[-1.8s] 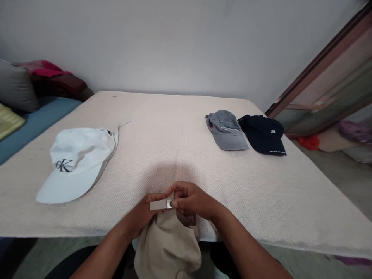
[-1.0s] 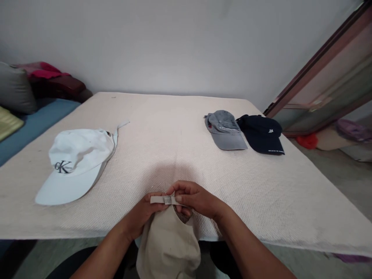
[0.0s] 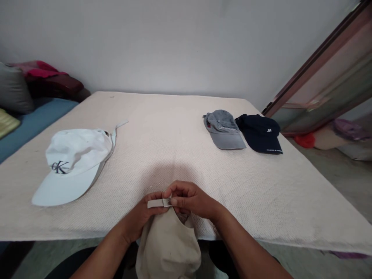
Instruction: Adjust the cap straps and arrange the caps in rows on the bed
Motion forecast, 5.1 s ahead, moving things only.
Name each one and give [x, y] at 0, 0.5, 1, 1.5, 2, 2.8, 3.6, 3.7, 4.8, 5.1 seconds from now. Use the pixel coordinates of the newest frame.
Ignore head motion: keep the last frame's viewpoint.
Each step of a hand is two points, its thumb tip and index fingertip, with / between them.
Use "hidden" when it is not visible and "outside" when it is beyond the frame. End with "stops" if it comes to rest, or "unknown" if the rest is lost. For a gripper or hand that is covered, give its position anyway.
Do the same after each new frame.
left hand: [170, 209]/[170, 198] [170, 206]/[159, 202] [165, 196]/[160, 205] [168, 202]/[163, 207] [165, 205]/[160, 208] [166, 209]/[160, 208] [167, 203]/[164, 206] [167, 203]/[164, 206] [163, 201]/[160, 205] [166, 203]/[162, 207]

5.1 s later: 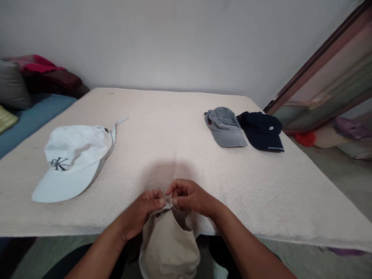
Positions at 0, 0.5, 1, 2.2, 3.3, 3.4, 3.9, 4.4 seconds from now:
beige baseball cap: [170, 243] [169, 242] [171, 243] [169, 222] [164, 181] [166, 177] [195, 111] [195, 123]
left hand: [167, 200]/[163, 204] [167, 195]/[169, 203] [167, 201]/[159, 208] [161, 179]/[167, 183] [128, 162]/[132, 157] [128, 162]/[133, 158] [146, 166]/[147, 164] [112, 171]/[107, 171]
right hand: [173, 202]/[169, 196] [168, 210]/[166, 200] [175, 210]/[172, 204] [192, 191]/[182, 188] [194, 187]/[186, 177] [195, 183]/[188, 174] [208, 126]/[208, 124] [203, 150]/[204, 148]

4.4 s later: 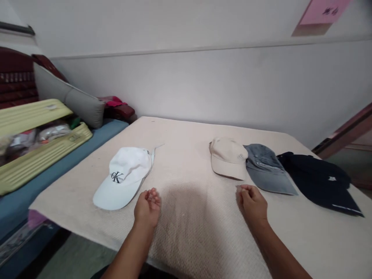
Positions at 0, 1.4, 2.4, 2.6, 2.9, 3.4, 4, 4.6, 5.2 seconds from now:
white CK logo cap: [124, 174] [126, 161] [217, 244] [212, 266] [217, 277] [220, 278] outside outside outside
left hand: [152, 191]/[149, 191] [136, 181]/[138, 182] [178, 197]/[191, 208] unknown
right hand: [242, 190]/[243, 187] [200, 206]/[199, 208] [252, 268]/[222, 235] [248, 276]/[214, 246] [238, 231]/[223, 223] [250, 207]/[244, 213] [235, 225]/[237, 234] [231, 231]/[234, 238] [231, 234]/[235, 240]

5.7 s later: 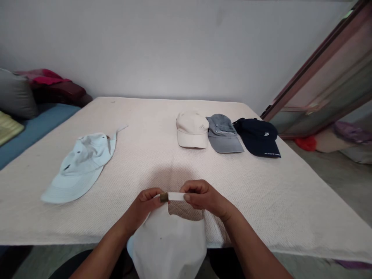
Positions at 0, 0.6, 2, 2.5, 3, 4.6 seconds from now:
white CK logo cap: [169, 246] [169, 250] [169, 244] [171, 246] [172, 247] [160, 201]
left hand: [166, 196]/[166, 202] [169, 202]/[167, 208] [165, 200]/[166, 197] [166, 202]/[163, 203] [171, 206]/[164, 207] [139, 169]/[147, 168]
right hand: [184, 196]/[182, 199] [179, 203]/[181, 206] [182, 196]/[180, 197] [179, 201]/[183, 202] [176, 199]/[182, 201] [203, 202]/[197, 193]

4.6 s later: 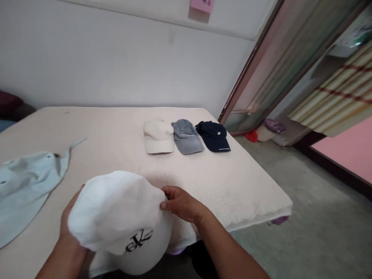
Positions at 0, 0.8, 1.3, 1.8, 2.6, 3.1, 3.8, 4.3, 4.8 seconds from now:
white CK logo cap: [122, 217] [248, 179] [242, 184] [229, 189] stops
pale blue polo cap: [26, 190] [26, 190] [26, 190] [26, 190] [26, 190] [33, 196] [88, 239] [96, 241] [101, 269]
left hand: [96, 188]/[107, 184] [164, 192]/[166, 190] [166, 193]/[167, 192] [143, 189]/[145, 187] outside [59, 227]/[47, 250] [58, 232]/[88, 228] [75, 250]/[84, 226] unknown
right hand: [162, 206]/[158, 199] [254, 170]/[249, 166] [249, 175]/[244, 172] unknown

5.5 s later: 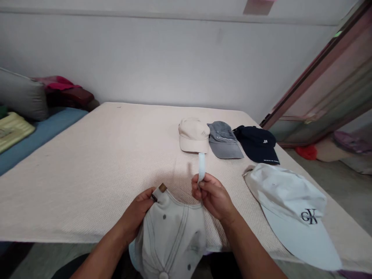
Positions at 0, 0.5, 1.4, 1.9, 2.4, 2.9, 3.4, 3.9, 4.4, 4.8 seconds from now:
pale blue polo cap: [171, 235] [174, 239] [171, 245] [171, 249] [172, 252] stops
left hand: [162, 203]/[166, 193] [164, 199]/[168, 193] [162, 199]/[164, 201] [165, 200]/[163, 201] [168, 204]/[167, 204] [169, 203]/[167, 206] stops
right hand: [198, 184]/[194, 181] [191, 188]/[191, 191] [181, 196]/[182, 201] [178, 202]/[181, 209] [178, 202]/[181, 209] [175, 204]/[179, 210] [174, 202]/[176, 208] [173, 205]/[174, 210] [174, 202]/[175, 208] [173, 200]/[174, 206]

